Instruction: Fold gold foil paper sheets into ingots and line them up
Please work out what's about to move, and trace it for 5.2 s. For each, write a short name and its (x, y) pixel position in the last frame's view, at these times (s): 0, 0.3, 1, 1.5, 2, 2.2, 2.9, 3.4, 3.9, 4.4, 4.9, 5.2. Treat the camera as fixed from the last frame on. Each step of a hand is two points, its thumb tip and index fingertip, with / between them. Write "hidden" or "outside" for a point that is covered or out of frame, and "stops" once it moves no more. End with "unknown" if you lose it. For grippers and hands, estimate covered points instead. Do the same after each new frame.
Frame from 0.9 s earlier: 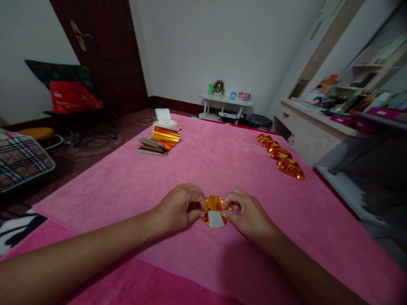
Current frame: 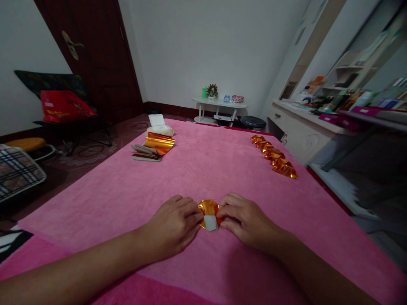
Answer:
gold foil paper sheet: (209, 213) (209, 210) (208, 206) (205, 205) (205, 205) (206, 204) (203, 206) (210, 180) (209, 183) (210, 187) stops
left hand: (200, 226)/(207, 221) (197, 215)/(203, 219) (197, 206)/(196, 210) (196, 207)/(193, 210) (199, 210)/(196, 204) (198, 209)/(195, 208) (196, 209)/(198, 199) (210, 176)/(209, 181) (209, 182)/(208, 183) (211, 188)/(212, 181) (205, 180)/(211, 176) (206, 184)/(207, 174)
right hand: (222, 220)/(218, 222) (221, 223)/(218, 222) (219, 206)/(220, 211) (217, 205)/(218, 205) (216, 209)/(217, 204) (217, 207)/(217, 210) (215, 206)/(213, 203) (217, 189)/(217, 186) (220, 189)/(218, 192) (221, 192)/(219, 187) (224, 192)/(219, 192) (219, 191)/(223, 183)

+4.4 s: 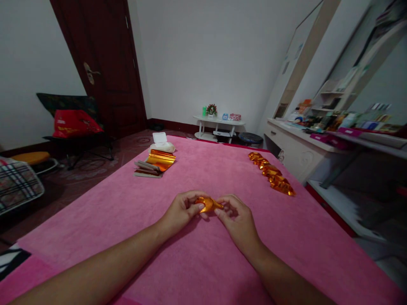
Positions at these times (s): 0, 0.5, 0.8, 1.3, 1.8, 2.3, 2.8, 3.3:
left hand: (209, 206)/(210, 199) (203, 197)/(210, 193) (205, 202)/(206, 192) (207, 205)/(207, 194) (209, 209)/(209, 197) (207, 205)/(206, 191) (206, 204)/(205, 191) (208, 210)/(209, 192)
right hand: (219, 210)/(217, 205) (222, 210)/(217, 209) (217, 209)/(221, 201) (214, 210)/(216, 205) (212, 209)/(213, 208) (215, 211)/(217, 193) (217, 206)/(220, 194) (221, 200)/(221, 213)

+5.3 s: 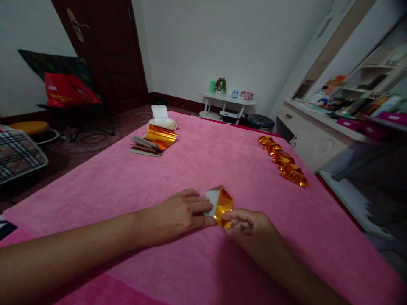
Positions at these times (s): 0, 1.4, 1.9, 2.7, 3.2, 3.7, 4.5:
left hand: (206, 225)/(220, 220) (207, 231)/(214, 226) (202, 234)/(214, 228) (209, 232)/(213, 229) stops
right hand: (228, 228)/(222, 225) (222, 213)/(220, 216) (223, 214)/(221, 217) (224, 212)/(221, 210) (223, 211)/(222, 208) (221, 211)/(221, 211) (224, 229)/(216, 225)

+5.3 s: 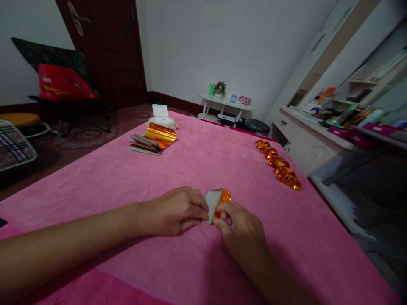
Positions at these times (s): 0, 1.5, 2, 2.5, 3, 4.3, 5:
left hand: (200, 222)/(213, 224) (196, 200)/(216, 211) (206, 203)/(216, 209) (214, 211)/(214, 212) (213, 209)/(209, 210) (216, 210)/(211, 206) (214, 221)/(217, 224)
right hand: (220, 218)/(219, 219) (225, 237)/(213, 234) (224, 236)/(212, 231) (223, 241)/(210, 231) (224, 240)/(210, 227) (223, 240)/(209, 222) (235, 205)/(237, 192)

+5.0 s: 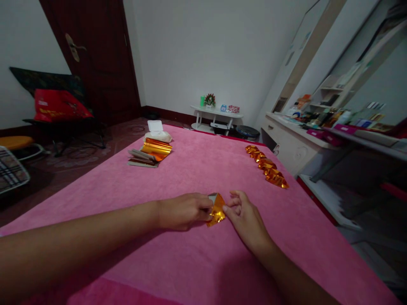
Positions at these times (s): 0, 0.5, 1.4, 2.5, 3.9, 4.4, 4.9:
gold foil paper sheet: (216, 209) (215, 204) (212, 201) (205, 203) (205, 207) (208, 206) (209, 208)
left hand: (209, 223)/(212, 226) (216, 215)/(214, 216) (214, 215)/(213, 216) (190, 201)/(199, 202) (203, 223)/(208, 219) (209, 225)/(215, 218) (208, 226)/(218, 219)
right hand: (228, 207)/(229, 195) (208, 185)/(204, 184) (224, 211)/(217, 213) (224, 221)/(211, 214) (221, 216)/(210, 214) (219, 218)/(209, 214) (223, 205)/(221, 207)

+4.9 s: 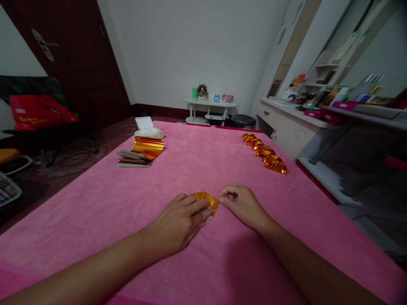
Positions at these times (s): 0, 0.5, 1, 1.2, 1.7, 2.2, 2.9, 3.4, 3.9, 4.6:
gold foil paper sheet: (208, 202) (207, 203) (205, 202) (204, 201) (206, 203) (199, 204) (199, 203) (199, 198) stops
left hand: (207, 222)/(217, 213) (206, 222)/(216, 213) (207, 222)/(216, 213) (207, 222)/(216, 213) (207, 223)/(215, 213) (182, 219)/(190, 213) (190, 212)/(194, 207) (188, 202)/(191, 206) (190, 202)/(190, 200) (188, 199)/(188, 202)
right hand: (223, 198)/(220, 200) (223, 201)/(217, 201) (219, 201)/(219, 201) (215, 201)/(218, 201) (217, 203)/(213, 202) (216, 209)/(211, 214) (214, 203)/(211, 209) (212, 197)/(215, 204) (212, 197)/(212, 204) (211, 196)/(210, 201)

